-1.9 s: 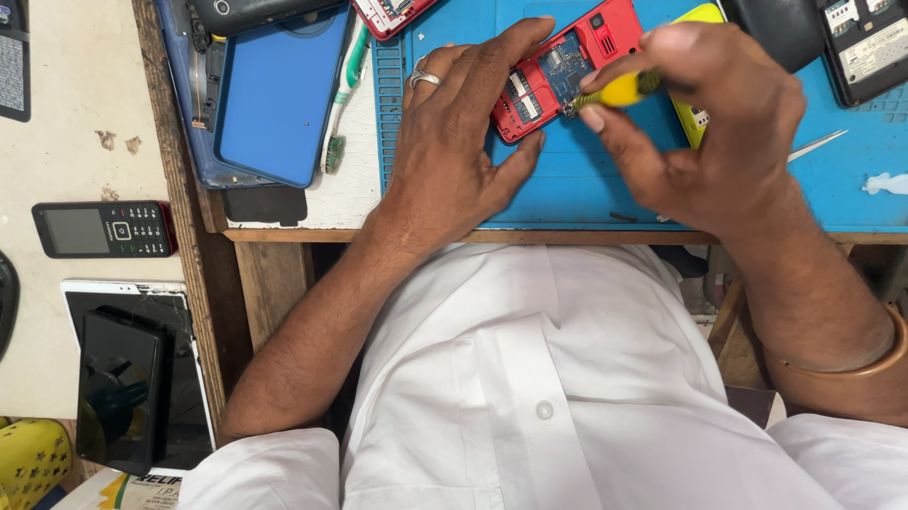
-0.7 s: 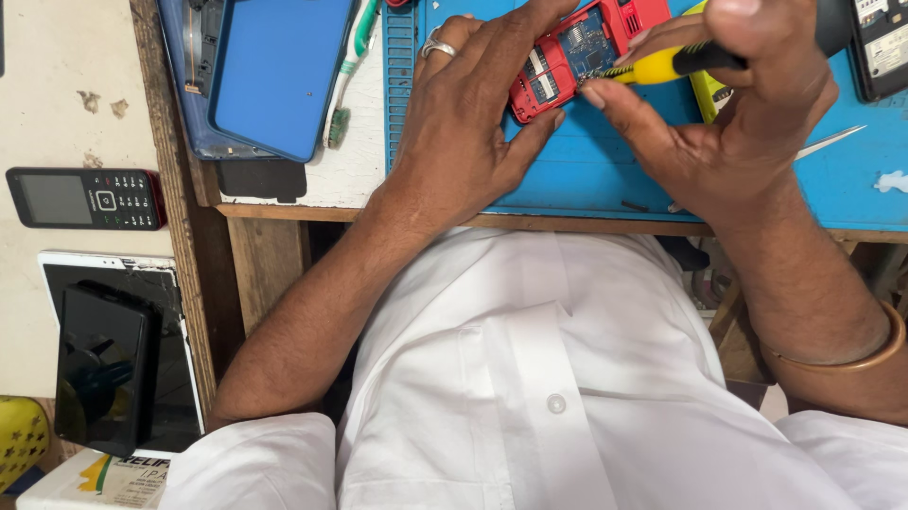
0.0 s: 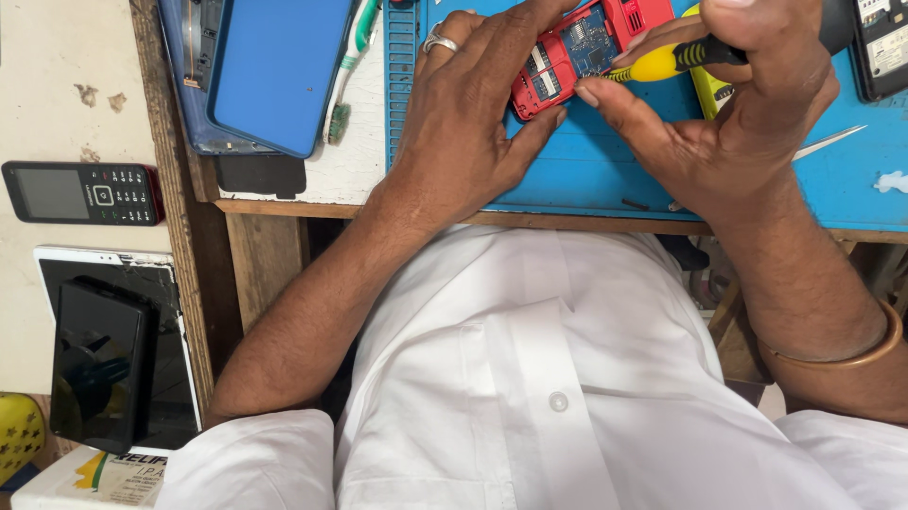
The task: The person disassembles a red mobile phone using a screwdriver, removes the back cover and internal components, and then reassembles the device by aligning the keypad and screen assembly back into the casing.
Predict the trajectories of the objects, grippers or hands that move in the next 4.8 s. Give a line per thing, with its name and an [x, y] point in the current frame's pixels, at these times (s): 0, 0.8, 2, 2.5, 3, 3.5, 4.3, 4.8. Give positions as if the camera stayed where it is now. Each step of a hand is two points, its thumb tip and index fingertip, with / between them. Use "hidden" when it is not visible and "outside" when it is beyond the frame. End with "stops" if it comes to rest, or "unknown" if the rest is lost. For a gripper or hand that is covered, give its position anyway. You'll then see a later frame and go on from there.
yellow and black screwdriver: [658, 64] [669, 57] [669, 41] [662, 48] [668, 31] [665, 39] [691, 15] [636, 78]
right hand: [608, 97]/[720, 17] [617, 84]/[721, 6] [619, 95]/[717, 26] [611, 88]/outside [614, 78]/outside [598, 88]/outside [640, 80]/outside [592, 92]/[692, 49]

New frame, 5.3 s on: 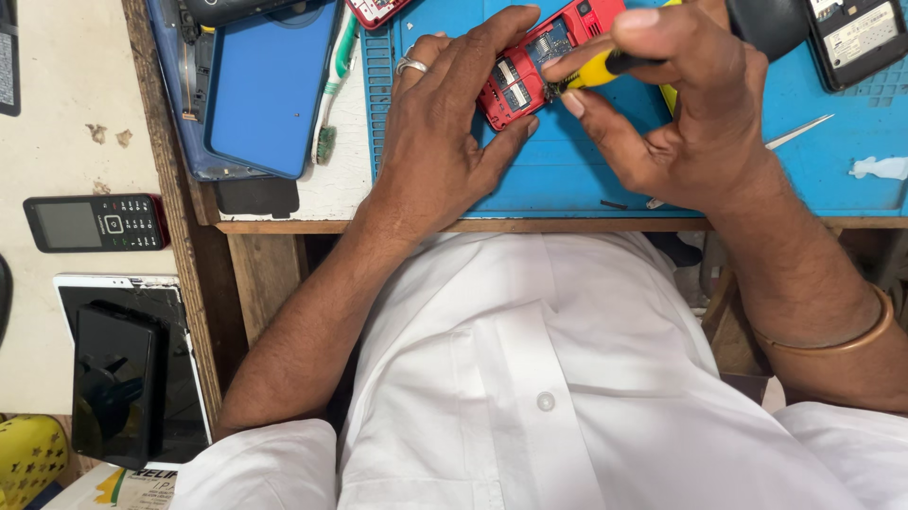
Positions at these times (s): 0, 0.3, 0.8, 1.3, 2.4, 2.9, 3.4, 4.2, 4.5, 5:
yellow and black screwdriver: [599, 69] [620, 50] [617, 53] [619, 51] [621, 38] [636, 27] [638, 26] [627, 31] [663, 6] [636, 28]
left hand: [541, 121]/[520, 25] [534, 125]/[522, 21] [538, 119]/[522, 25] [540, 121]/[525, 20] [544, 117]/[529, 16] [547, 118]/[535, 13] [548, 122]/[536, 12] [533, 126]/[519, 17] stops
right hand: [570, 103]/[635, 21] [575, 85]/[671, 2] [568, 95]/[663, 10] [575, 90]/[662, 1] [601, 88]/[678, 1] [583, 88]/outside [600, 79]/outside [612, 77]/outside [629, 57]/outside [606, 76]/outside

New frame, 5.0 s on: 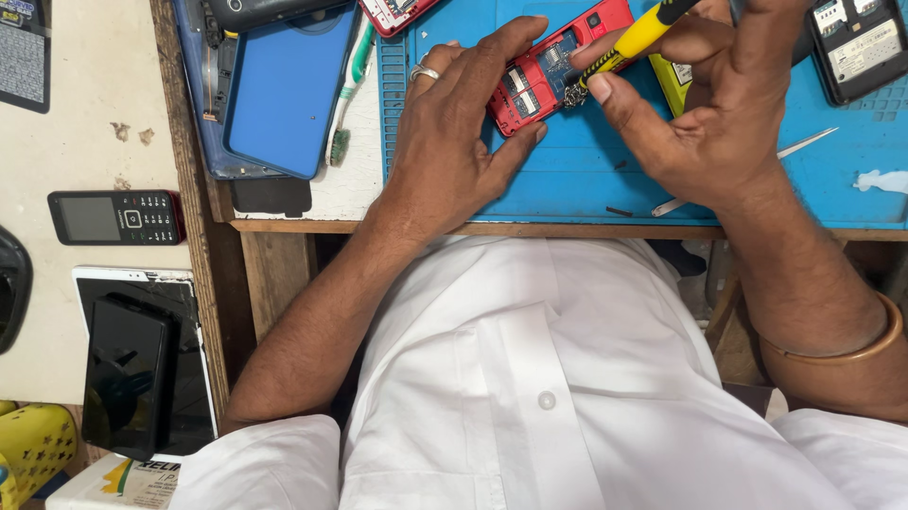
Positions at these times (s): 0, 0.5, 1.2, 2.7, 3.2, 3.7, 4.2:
yellow and black screwdriver: [638, 37] [599, 90] [611, 65] [625, 53] [632, 40] [638, 40] [654, 31]
left hand: [543, 129]/[528, 30] [549, 128]/[530, 30] [547, 126]/[528, 27] [551, 122]/[540, 24] [551, 122]/[539, 25] [549, 127]/[536, 28] [559, 140]/[549, 58]
right hand: [610, 82]/outside [592, 103]/[628, 67] [569, 99]/[637, 21] [602, 89]/outside [586, 92]/outside [614, 79]/[679, 7] [646, 53]/outside

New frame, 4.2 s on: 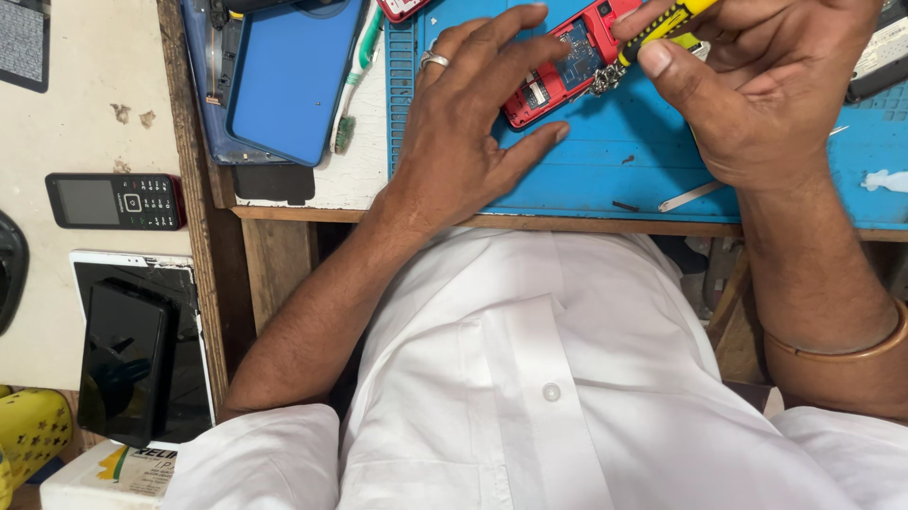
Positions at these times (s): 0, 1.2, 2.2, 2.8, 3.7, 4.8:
yellow and black screwdriver: [670, 20] [650, 43] [678, 51] [669, 78] [583, 86] [583, 86]
red phone housing: [573, 60] [564, 58] [576, 12] [578, 45] [506, 45] [489, 71]
left hand: [568, 131]/[562, 46] [575, 154]/[531, 125] [546, 102]/[501, 15] [576, 148]/[545, 4] [495, 47]/outside [480, 46]/outside
right hand: [661, 43]/outside [619, 88]/outside [635, 53]/outside [632, 71]/outside [531, 177]/[554, 58] [541, 151]/[545, 117]

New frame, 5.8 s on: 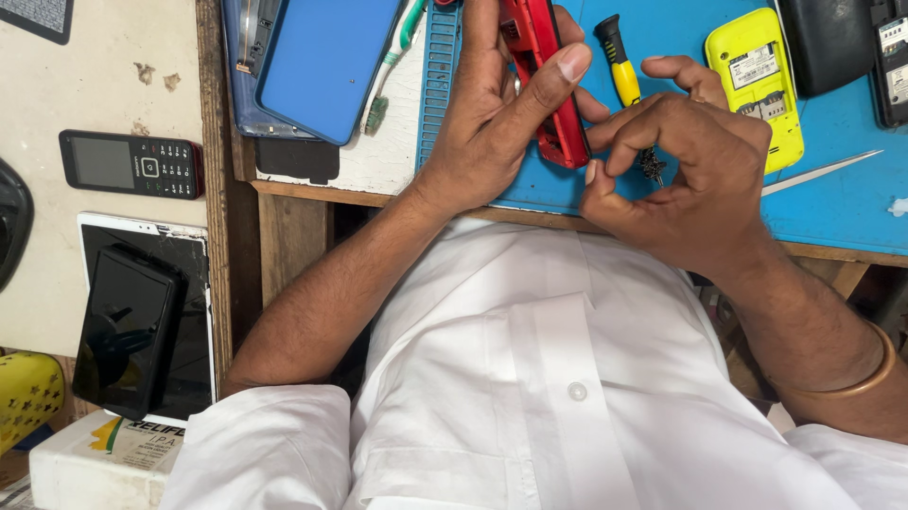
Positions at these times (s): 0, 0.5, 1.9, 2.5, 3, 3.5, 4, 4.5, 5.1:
red phone housing: [548, 79] [549, 85] [585, 104] [606, 126] [549, 107] [485, 77] [467, 73] [461, 84] [477, 80]
black phone front cover: [574, 122] [574, 125] [619, 105] [632, 109] [642, 112] [653, 76] [637, 99] [585, 100] [585, 100]
blue circuit board with screen: hidden hidden hidden hidden [594, 93] [533, 50] [509, 43] [498, 40] [519, 45]
white keypad membrane: hidden hidden hidden hidden [569, 173] [518, 120] [511, 117] [511, 113] [527, 116]
left hand: [566, 65]/outside [567, 65]/outside [622, 134]/outside [627, 176]/[649, 51] [584, 104]/outside [503, 18]/outside [460, 11]/outside outside outside
right hand: [595, 165]/[628, 169] [624, 127]/[640, 107] [640, 128]/[652, 41] [651, 124]/[679, 72] [723, 46]/[710, 26] [768, 26]/[746, 28] [732, 34]/[711, 46] [692, 44]/[700, 6] [633, 91]/[660, 53]

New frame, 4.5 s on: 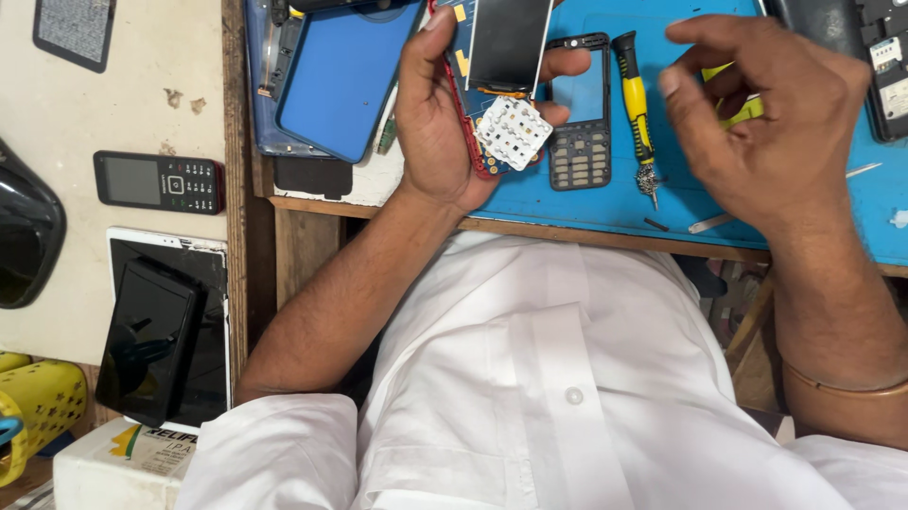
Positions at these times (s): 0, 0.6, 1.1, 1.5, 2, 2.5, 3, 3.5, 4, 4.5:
red phone housing: [467, 106] [483, 103] [533, 114] [551, 113] [539, 114] [512, 90] [509, 73] [481, 38] stops
blue circuit board with screen: [499, 68] [518, 72] [557, 92] [570, 105] [595, 98] [611, 88] [631, 81] [593, 74] [556, 79] [565, 60]
white keypad membrane: [512, 132] [527, 134] [567, 142] [567, 148] hidden hidden hidden hidden [551, 138] [567, 113]
left hand: [431, 14]/[533, 11] [437, 19]/[544, 3] [534, 63]/[553, 9] [574, 97]/[571, 29] [537, 59]/[555, 17] [475, 19]/outside [514, 32]/outside [613, 134]/[580, 21] [526, 36]/[585, 35] [530, 27]/[590, 11]
right hand: [674, 70]/[679, 37] [622, 111]/[644, 78] [545, 177]/[586, 61] [560, 184]/[590, 64] [627, 145]/[610, 44] [652, 128]/[628, 38] [665, 99]/[650, 31] [599, 152]/[621, 42] [626, 116]/[649, 49] [582, 164]/[591, 122]

